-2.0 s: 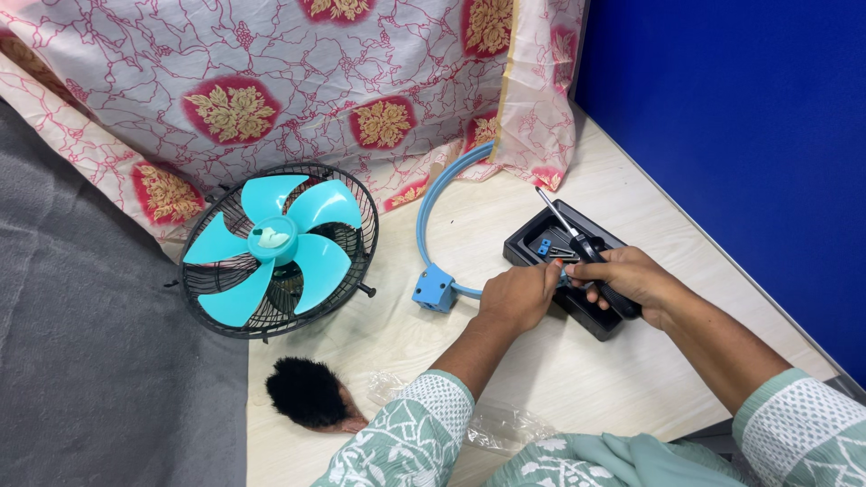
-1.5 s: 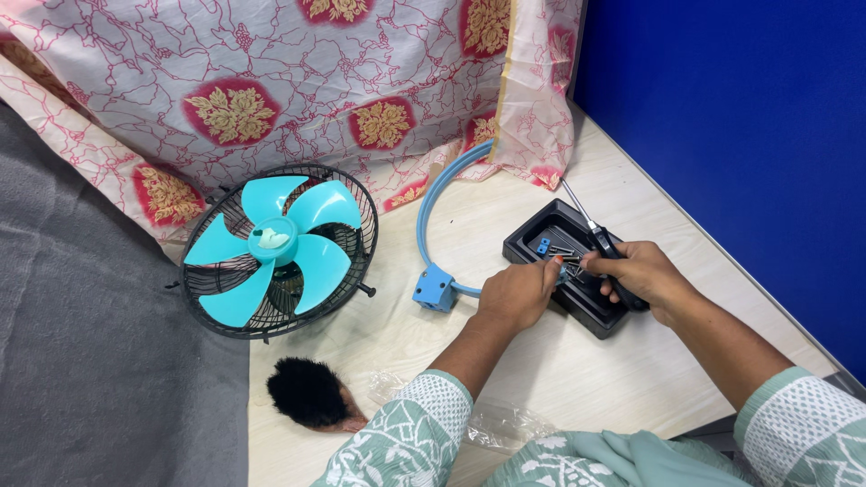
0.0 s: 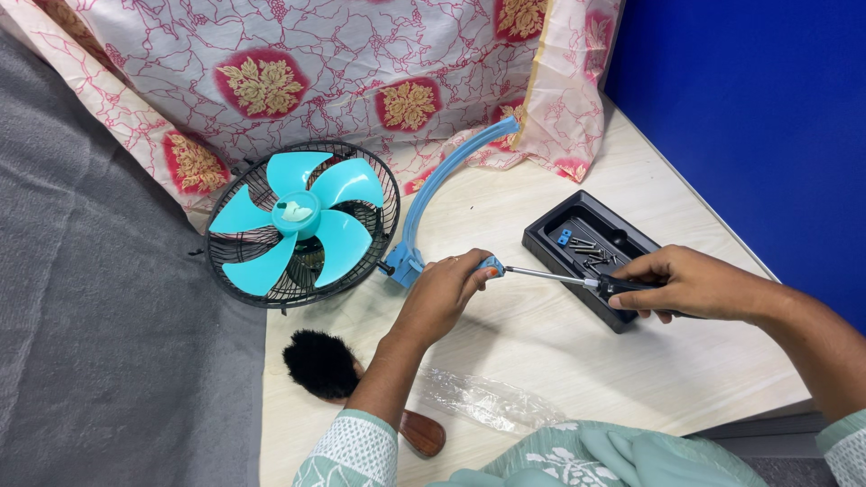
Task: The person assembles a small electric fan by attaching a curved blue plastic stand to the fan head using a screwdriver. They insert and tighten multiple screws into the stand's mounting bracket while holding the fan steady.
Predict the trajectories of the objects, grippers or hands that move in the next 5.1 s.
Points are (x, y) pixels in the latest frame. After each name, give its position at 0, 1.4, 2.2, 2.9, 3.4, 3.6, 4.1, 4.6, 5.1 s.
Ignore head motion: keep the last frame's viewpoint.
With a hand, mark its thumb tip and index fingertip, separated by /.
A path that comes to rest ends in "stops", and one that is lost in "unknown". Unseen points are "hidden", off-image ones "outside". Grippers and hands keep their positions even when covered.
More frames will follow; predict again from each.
black-handled screwdriver: (604, 285) (587, 279) (599, 290) (599, 287) (598, 299) (596, 296) (608, 298) (604, 291) (602, 288)
curved blue plastic fan stand: (407, 243) (395, 246) (394, 250) stops
small blue plastic clip: (494, 266) (486, 281) (488, 289) (486, 287) (488, 296) stops
small metal screw: (509, 269) (498, 285) (502, 295) (501, 295) (502, 303) (502, 302) (508, 300) stops
left hand: (494, 271)/(491, 265) (490, 285)/(487, 281) (493, 298)/(491, 293) (493, 298)/(489, 297) (492, 303)/(491, 297) stops
right hand: (607, 306)/(613, 295) (613, 299)/(597, 276) (636, 292)/(603, 275) (630, 311)/(603, 279) (622, 290)/(614, 296) (616, 303)/(609, 290) (625, 279)/(655, 316) (613, 295)/(626, 287) (618, 297)/(623, 283)

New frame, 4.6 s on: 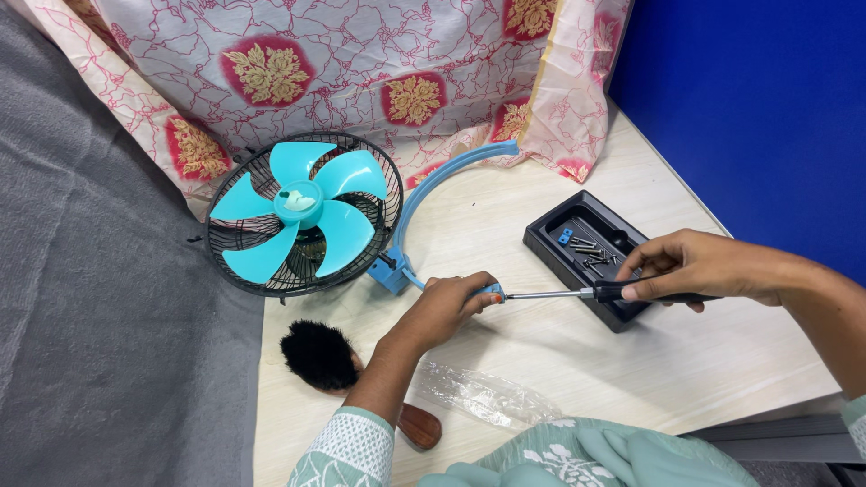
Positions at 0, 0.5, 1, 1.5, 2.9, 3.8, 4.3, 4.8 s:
black-handled screwdriver: (606, 291) (604, 288) (608, 296) (604, 284) (631, 273) (617, 240) (613, 236) (625, 228)
curved blue plastic fan stand: (396, 246) (397, 248) (395, 248) (395, 248) (410, 244) (455, 243) stops
small blue plastic clip: (494, 289) (494, 289) (493, 291) (493, 289) (512, 263) (582, 247) (585, 251) (587, 253)
small metal screw: (510, 296) (511, 296) (508, 298) (508, 296) (527, 271) (590, 248) (592, 255) (594, 258)
left hand: (498, 299)/(496, 295) (499, 300)/(496, 295) (497, 300)/(497, 297) (495, 300)/(493, 295) (516, 271)/(511, 271) (585, 257)/(568, 249) (591, 262)/(575, 251) (591, 264)/(575, 256)
right hand: (615, 294)/(628, 287) (620, 296)/(625, 283) (625, 269)/(616, 286) (631, 294)/(631, 266) (659, 271)/(675, 266) (599, 252)/(614, 272) (598, 259)/(598, 266) (601, 262)/(602, 253)

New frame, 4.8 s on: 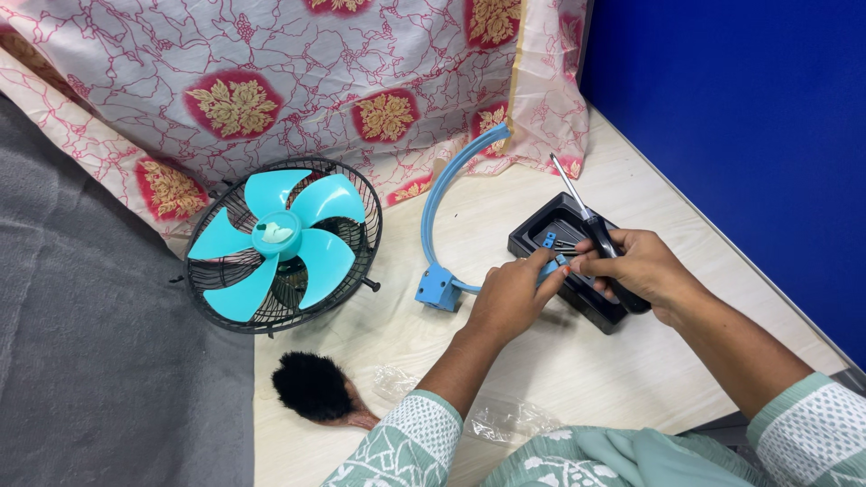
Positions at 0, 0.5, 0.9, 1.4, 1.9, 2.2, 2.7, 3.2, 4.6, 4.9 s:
black-handled screwdriver: (597, 231) (596, 236) (603, 229) (611, 225) (621, 241) (618, 243) (619, 242) (560, 256) (528, 311) (510, 314)
curved blue plastic fan stand: (432, 262) (432, 263) (433, 264) (433, 261) (425, 252) (424, 251) (417, 252) (414, 266) (395, 269) (371, 279)
left hand: (566, 271)/(551, 263) (567, 272)/(553, 264) (572, 271)/(556, 265) (573, 269)/(558, 264) (563, 245)/(546, 242) (558, 243)/(541, 245) (557, 247)/(536, 249) (525, 290)/(525, 266) (401, 274)/(385, 273) (377, 280)/(358, 283)
right hand: (577, 268)/(578, 257) (577, 265)/(581, 266) (586, 266)/(587, 255) (591, 261)/(596, 253) (601, 274)/(611, 267) (597, 276)/(609, 268) (597, 273)/(605, 265) (536, 285)/(545, 281) (505, 361)/(522, 341) (491, 361)/(505, 345)

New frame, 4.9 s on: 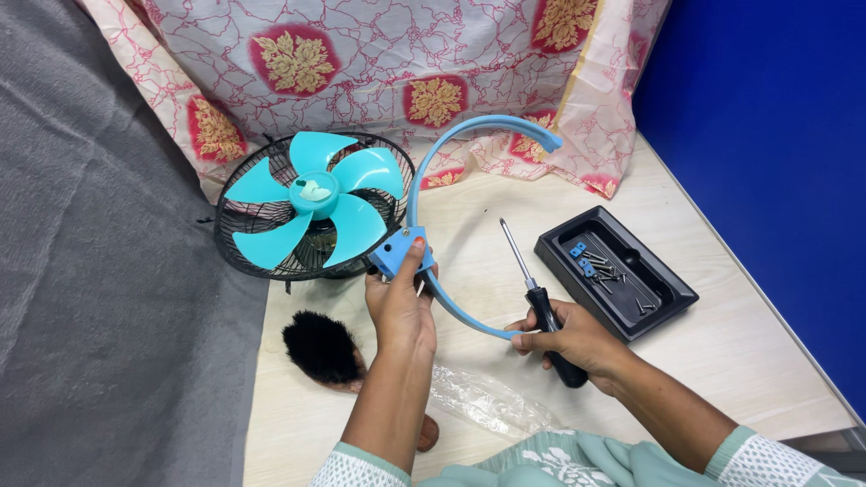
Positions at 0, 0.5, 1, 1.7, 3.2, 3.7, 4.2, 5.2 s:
black-handled screwdriver: (540, 300) (532, 302) (535, 278) (534, 279) (561, 273) (557, 280) (561, 274) (561, 273)
curved blue plastic fan stand: (411, 243) (430, 260) (416, 242) (417, 241) (434, 231) stops
left hand: (420, 244)/(397, 245) (437, 264)/(412, 256) (422, 242)/(385, 237) (432, 245)/(401, 228) (450, 247)/(417, 226) (448, 245)/(414, 220) (451, 246)/(414, 225) (450, 251)/(415, 228)
right hand: (514, 342)/(529, 330) (518, 334)/(524, 332) (551, 309)/(542, 287) (543, 311)/(533, 280) (558, 290)/(563, 305) (565, 270)/(545, 292) (576, 284)/(565, 306) (583, 272)/(577, 302)

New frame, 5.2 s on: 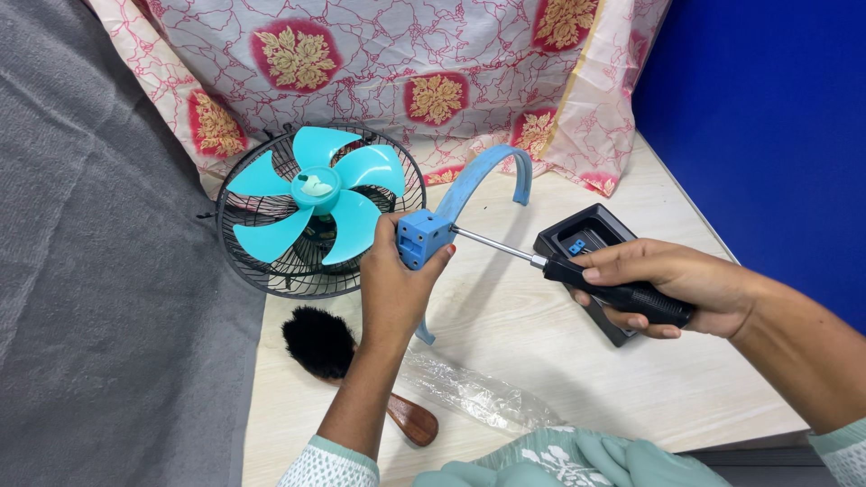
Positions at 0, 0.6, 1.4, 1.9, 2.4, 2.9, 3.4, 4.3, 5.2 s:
black-handled screwdriver: (563, 271) (566, 266) (558, 270) (561, 276) (562, 280) (560, 290) (558, 294) (561, 301) (560, 290)
left hand: (452, 248)/(417, 224) (457, 249)/(420, 227) (452, 253)/(416, 232) (452, 252)/(416, 228) (453, 259)/(422, 231) (456, 262)/(423, 231) stops
right hand: (585, 269)/(578, 300) (574, 288)/(568, 263) (566, 288)/(569, 275) (574, 258)/(571, 301) (569, 291)/(582, 322) (563, 304)/(576, 321) (578, 290)/(554, 307) (598, 312)/(562, 295) (560, 315)/(561, 291)

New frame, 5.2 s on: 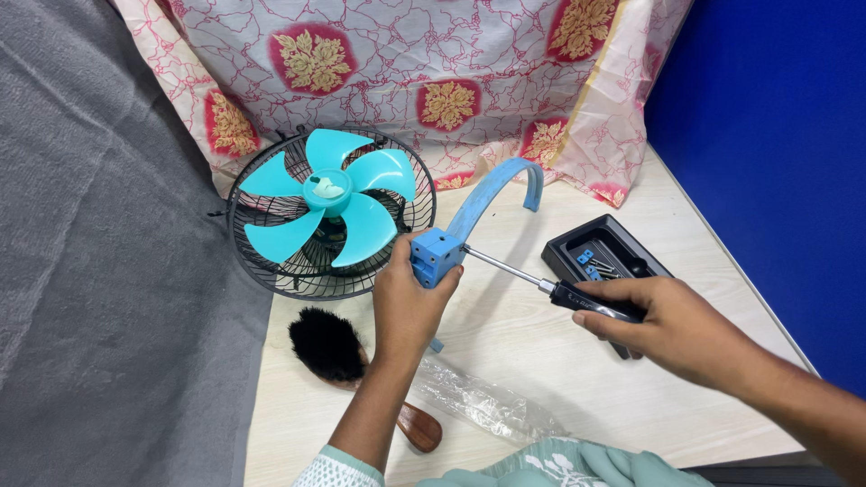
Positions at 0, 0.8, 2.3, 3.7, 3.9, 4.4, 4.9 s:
black-handled screwdriver: (570, 296) (569, 300) (573, 301) (585, 299) (589, 298) (579, 296) (577, 293)
right hand: (570, 321)/(571, 297) (592, 305)/(566, 314) (585, 335)/(558, 285) (598, 302)/(593, 295) (628, 291)/(611, 300) (610, 287)/(590, 320) (586, 324)/(579, 286)

